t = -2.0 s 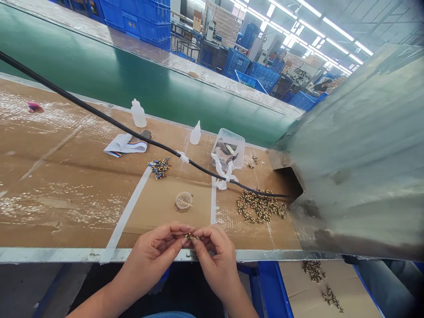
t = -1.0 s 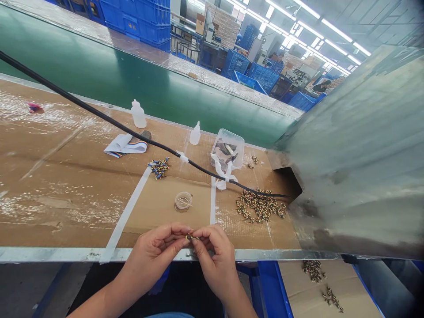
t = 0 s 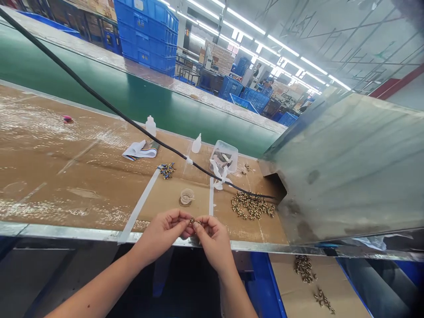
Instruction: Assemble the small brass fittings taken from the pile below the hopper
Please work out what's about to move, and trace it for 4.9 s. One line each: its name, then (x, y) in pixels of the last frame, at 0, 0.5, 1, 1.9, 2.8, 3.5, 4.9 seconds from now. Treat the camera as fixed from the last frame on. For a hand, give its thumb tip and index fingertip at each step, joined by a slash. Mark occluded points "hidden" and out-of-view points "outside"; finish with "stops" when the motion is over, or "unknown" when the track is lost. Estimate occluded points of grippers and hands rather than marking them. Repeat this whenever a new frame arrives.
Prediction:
left hand: (193, 221)/(194, 220) (196, 222)/(196, 220) (195, 225)/(197, 220) stops

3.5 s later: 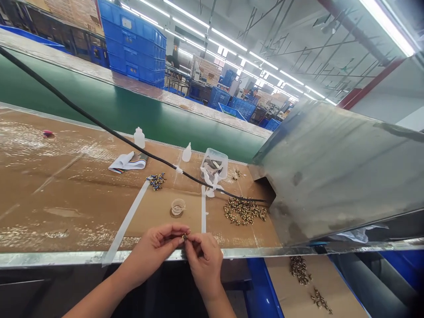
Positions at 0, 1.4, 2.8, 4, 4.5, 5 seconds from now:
small brass fitting: (185, 237) (186, 236) (186, 237) (242, 180) (245, 172) (198, 221)
right hand: (189, 243)/(186, 241) (189, 243)/(187, 238) (190, 245)/(187, 240) (245, 180)/(245, 181) (246, 174)/(245, 174) (197, 222)/(201, 222)

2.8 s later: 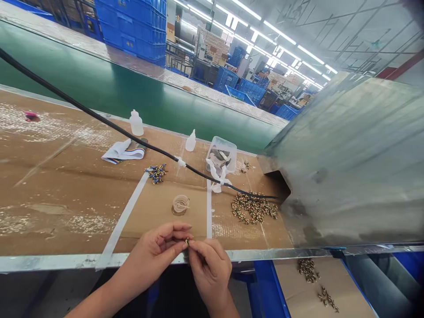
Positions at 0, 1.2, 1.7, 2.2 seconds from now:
small brass fitting: (188, 241) (252, 173) (255, 165) (203, 225)
right hand: (193, 250)/(189, 246) (255, 173)/(255, 175) (257, 167)/(256, 168) (202, 227)/(206, 225)

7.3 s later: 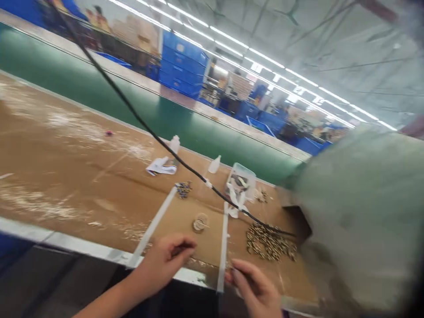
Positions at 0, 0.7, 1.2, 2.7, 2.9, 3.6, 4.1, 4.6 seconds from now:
small dark blue connector: hidden (198, 244) (196, 246) (194, 230) (194, 230) (194, 229) (193, 232) (195, 234)
left hand: (193, 251)/(197, 249) (194, 246)/(202, 240) (195, 248)/(200, 245) (193, 234)/(195, 233) (193, 234)/(195, 232) (193, 234)/(195, 231) (192, 235)/(196, 233) (193, 236)/(199, 236)

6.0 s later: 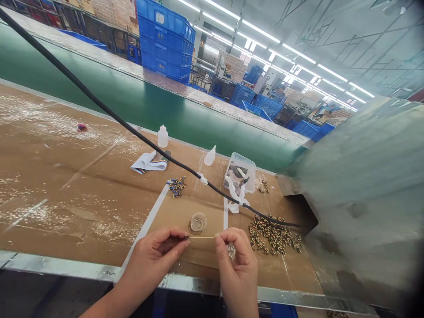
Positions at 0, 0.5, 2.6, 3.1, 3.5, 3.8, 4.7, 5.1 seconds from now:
small dark blue connector: (187, 238) (187, 239) (195, 252) (196, 253) (197, 254) (198, 255) stops
wooden toothpick: (202, 238) (200, 238) (202, 224) stops
small brass fitting: hidden hidden hidden (251, 242) (250, 242) (243, 246) (205, 254) (204, 253)
left hand: (187, 243)/(186, 239) (187, 243)/(187, 239) (195, 261)/(194, 250) (195, 262)/(196, 254) (196, 261)/(197, 253) (195, 259)/(197, 255) (196, 261)/(201, 259) (198, 261)/(203, 258)
right hand: (220, 239)/(217, 246) (216, 238)/(213, 245) (256, 242)/(254, 243) (255, 244)/(251, 243) (254, 243)/(251, 245) (246, 249)/(243, 249) (209, 257)/(206, 253) (208, 258)/(206, 252)

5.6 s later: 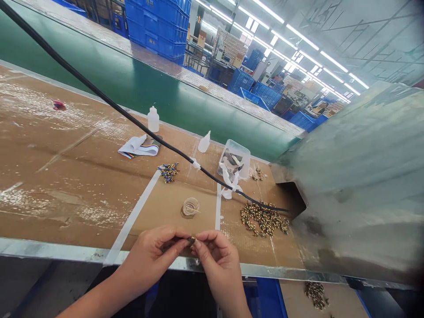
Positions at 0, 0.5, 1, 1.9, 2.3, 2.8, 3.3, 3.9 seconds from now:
small dark blue connector: (189, 239) (191, 241) (191, 241) (191, 245) (190, 247) stops
left hand: (187, 243)/(193, 241) (186, 244)/(194, 243) (185, 243)/(191, 245) (182, 248)/(190, 251) (181, 248)/(190, 253) (183, 247)/(187, 257) (185, 245)/(190, 252) (185, 247)/(187, 257)
right hand: (197, 243)/(196, 241) (200, 245)/(196, 242) (198, 245)/(196, 244) (194, 246)/(196, 251) (192, 247)/(195, 250) (192, 249)/(195, 250) (196, 249)/(195, 251) (197, 250)/(194, 255)

